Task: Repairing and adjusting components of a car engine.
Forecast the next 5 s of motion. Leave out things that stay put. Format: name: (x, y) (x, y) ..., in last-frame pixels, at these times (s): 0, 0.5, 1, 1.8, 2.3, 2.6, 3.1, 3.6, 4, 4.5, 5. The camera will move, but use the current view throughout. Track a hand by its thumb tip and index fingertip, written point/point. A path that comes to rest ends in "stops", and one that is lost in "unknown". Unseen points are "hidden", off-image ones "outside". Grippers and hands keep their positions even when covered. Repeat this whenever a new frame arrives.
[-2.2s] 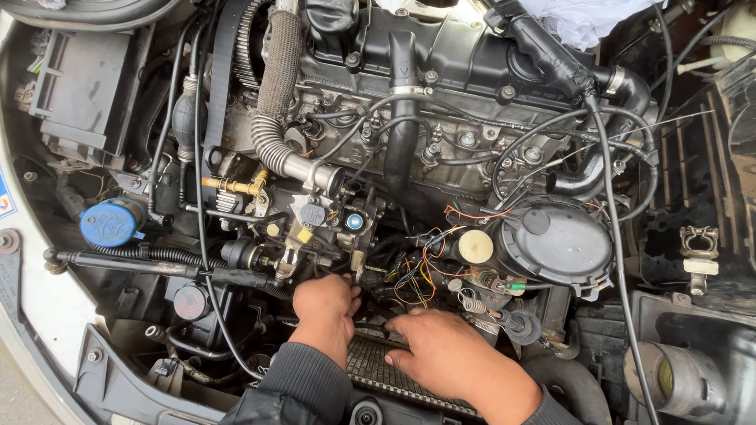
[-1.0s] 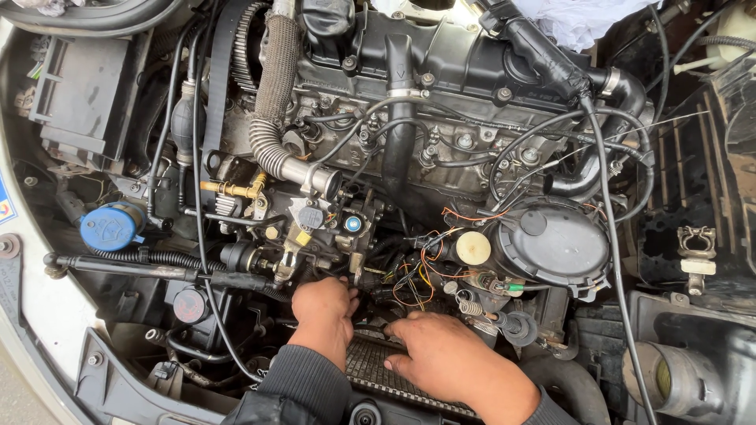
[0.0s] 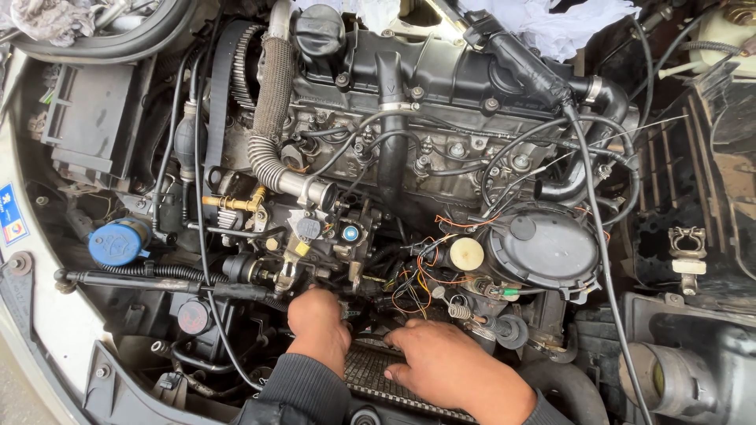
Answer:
left hand: (327, 290)/(333, 284) (312, 282)/(317, 284) (311, 281)/(319, 283) (316, 287)/(323, 284) (319, 283)/(325, 281) (318, 282)/(324, 281) (319, 282)/(325, 282) (319, 284)/(315, 290) (324, 284)/(306, 289) (332, 291)/(324, 287) (347, 324)/(336, 315)
right hand: (390, 376)/(391, 346) (390, 378)/(395, 351) (389, 382)/(396, 352) (389, 381)/(394, 353) (389, 383)/(394, 354) (389, 384)/(392, 354) (391, 384)/(392, 354) (391, 383)/(394, 354) (390, 383)/(396, 355) (385, 379)/(390, 347) (375, 354)/(357, 297)

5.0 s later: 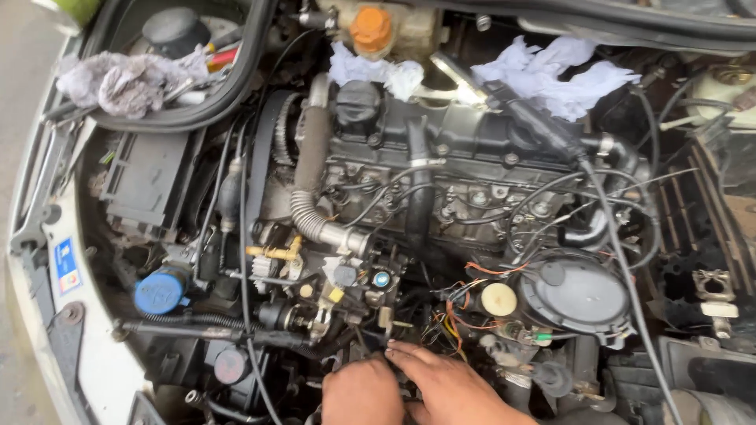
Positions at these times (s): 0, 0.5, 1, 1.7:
left hand: (382, 382)/(371, 374) (374, 387)/(380, 352) (365, 362)/(360, 362) (383, 406)/(371, 407)
right hand: (414, 412)/(393, 352) (405, 381)/(394, 361) (415, 389)/(416, 386) (423, 408)/(429, 401)

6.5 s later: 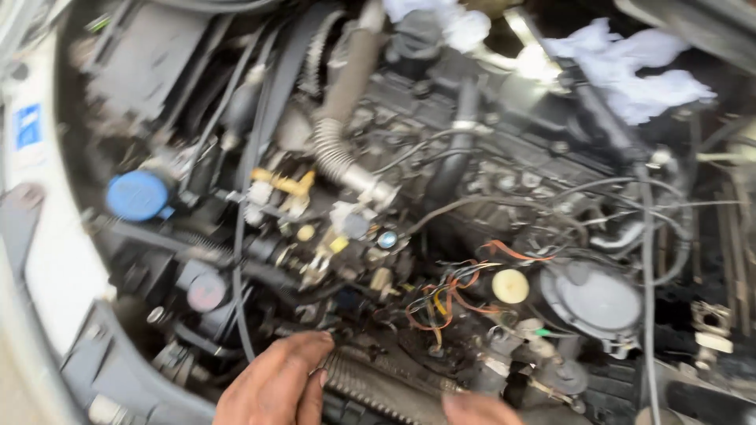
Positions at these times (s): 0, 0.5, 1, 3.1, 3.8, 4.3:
left hand: (316, 369)/(322, 339) (300, 418)/(296, 410) (320, 376)/(320, 355) (318, 383)/(313, 364) (308, 373)/(300, 341) (315, 365)/(305, 336)

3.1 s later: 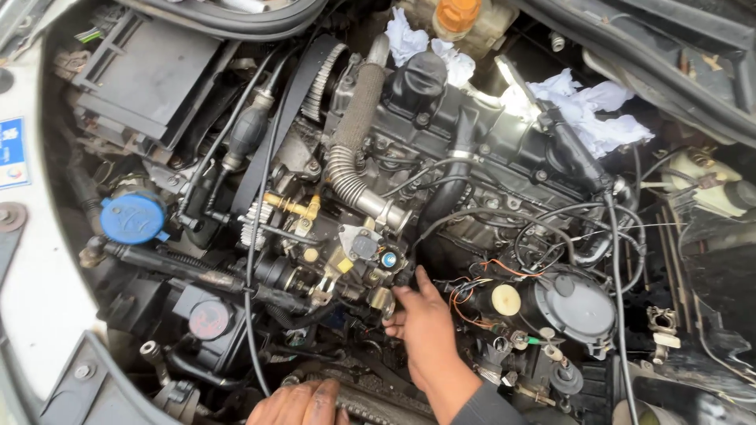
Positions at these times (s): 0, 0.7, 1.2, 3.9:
left hand: (337, 400)/(329, 382) (341, 387)/(333, 355) (347, 378)/(337, 349) unknown
right hand: (405, 289)/(421, 270) (358, 365)/(358, 323) (350, 340)/(343, 296) unknown

